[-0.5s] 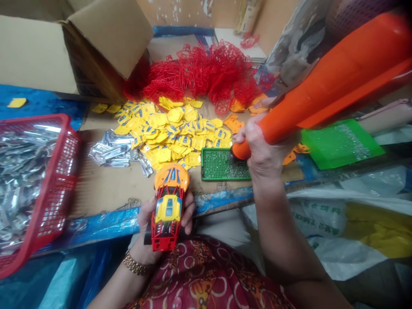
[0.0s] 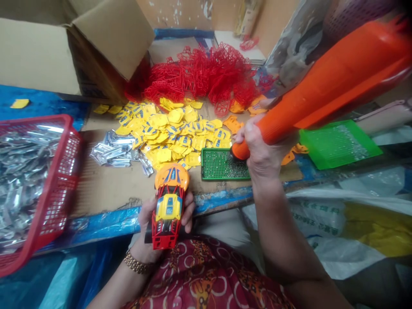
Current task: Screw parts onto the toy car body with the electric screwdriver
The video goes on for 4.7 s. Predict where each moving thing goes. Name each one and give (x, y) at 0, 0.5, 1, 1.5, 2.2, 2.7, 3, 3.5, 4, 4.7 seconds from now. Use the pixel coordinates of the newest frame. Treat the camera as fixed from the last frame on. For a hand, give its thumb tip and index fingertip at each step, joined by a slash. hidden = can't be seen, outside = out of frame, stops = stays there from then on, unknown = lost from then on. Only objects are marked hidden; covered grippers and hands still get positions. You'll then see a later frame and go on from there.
red, yellow and orange toy car: (168, 207) (175, 204) (172, 214) (176, 212) (178, 212) (180, 210) (177, 206) (172, 198) (174, 198) (175, 199)
orange electric screwdriver: (323, 94) (317, 128) hidden hidden hidden hidden hidden (356, 88) (333, 81) (315, 81)
left hand: (159, 199)/(182, 195) (161, 194)/(185, 193) (161, 196)/(184, 198) (164, 194)/(186, 195) (166, 195)/(185, 195) (165, 194)/(185, 194) (164, 191)/(183, 192) (163, 190)/(185, 185) (165, 189)/(187, 184) (164, 187)/(190, 185)

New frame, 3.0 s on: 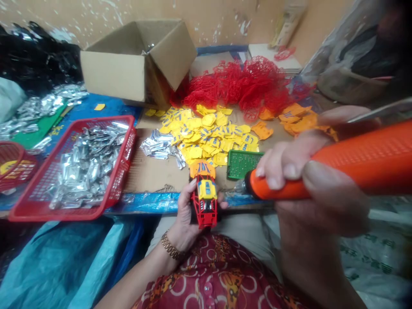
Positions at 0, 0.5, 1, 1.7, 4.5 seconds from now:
red, yellow and orange toy car: (205, 194) (202, 186) (204, 186) (205, 187) (207, 188)
orange electric screwdriver: (338, 168) (397, 95) (372, 88) (353, 88) hidden
left hand: (196, 179)/(210, 183) (195, 178)/(213, 177) (197, 178)/(215, 177) stops
right hand: (287, 159)/(329, 156) (308, 119)/(319, 122) (282, 120)/(295, 116) (273, 118)/(285, 119) unknown

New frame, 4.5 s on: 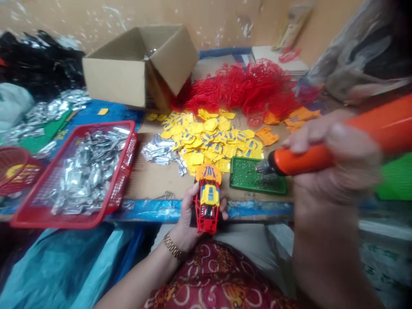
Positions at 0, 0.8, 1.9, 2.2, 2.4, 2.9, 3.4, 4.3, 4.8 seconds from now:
red, yellow and orange toy car: (209, 198) (210, 206) (211, 205) (211, 205) (211, 205) (205, 204) (198, 197) (205, 200) (187, 231)
left hand: (198, 185)/(217, 189) (201, 189)/(211, 190) (203, 189)/(213, 191) (207, 188)/(211, 190) (206, 189)/(212, 192) (197, 188)/(211, 189) (188, 183)/(204, 181) (200, 199)/(209, 189) (185, 234)/(192, 204)

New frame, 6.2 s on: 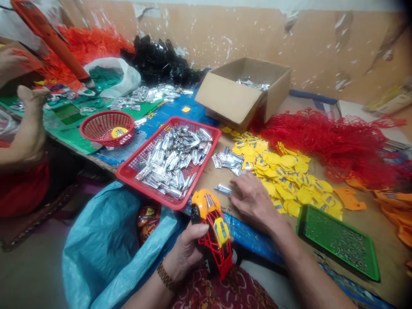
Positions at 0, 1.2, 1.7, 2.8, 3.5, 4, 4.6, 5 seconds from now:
red, yellow and orange toy car: (213, 232) (229, 219) (230, 227) (232, 222) (236, 220) (234, 215) stops
small chrome toy car part: (224, 189) hidden (250, 218) (255, 228) (252, 233) (250, 228) stops
left hand: (207, 227)/(221, 215) (234, 224)/(229, 202) (234, 229)/(229, 205) (240, 221)/(230, 206) (246, 223)/(236, 208) (247, 221)/(235, 205) (246, 232)/(232, 205) (246, 232)/(231, 205)

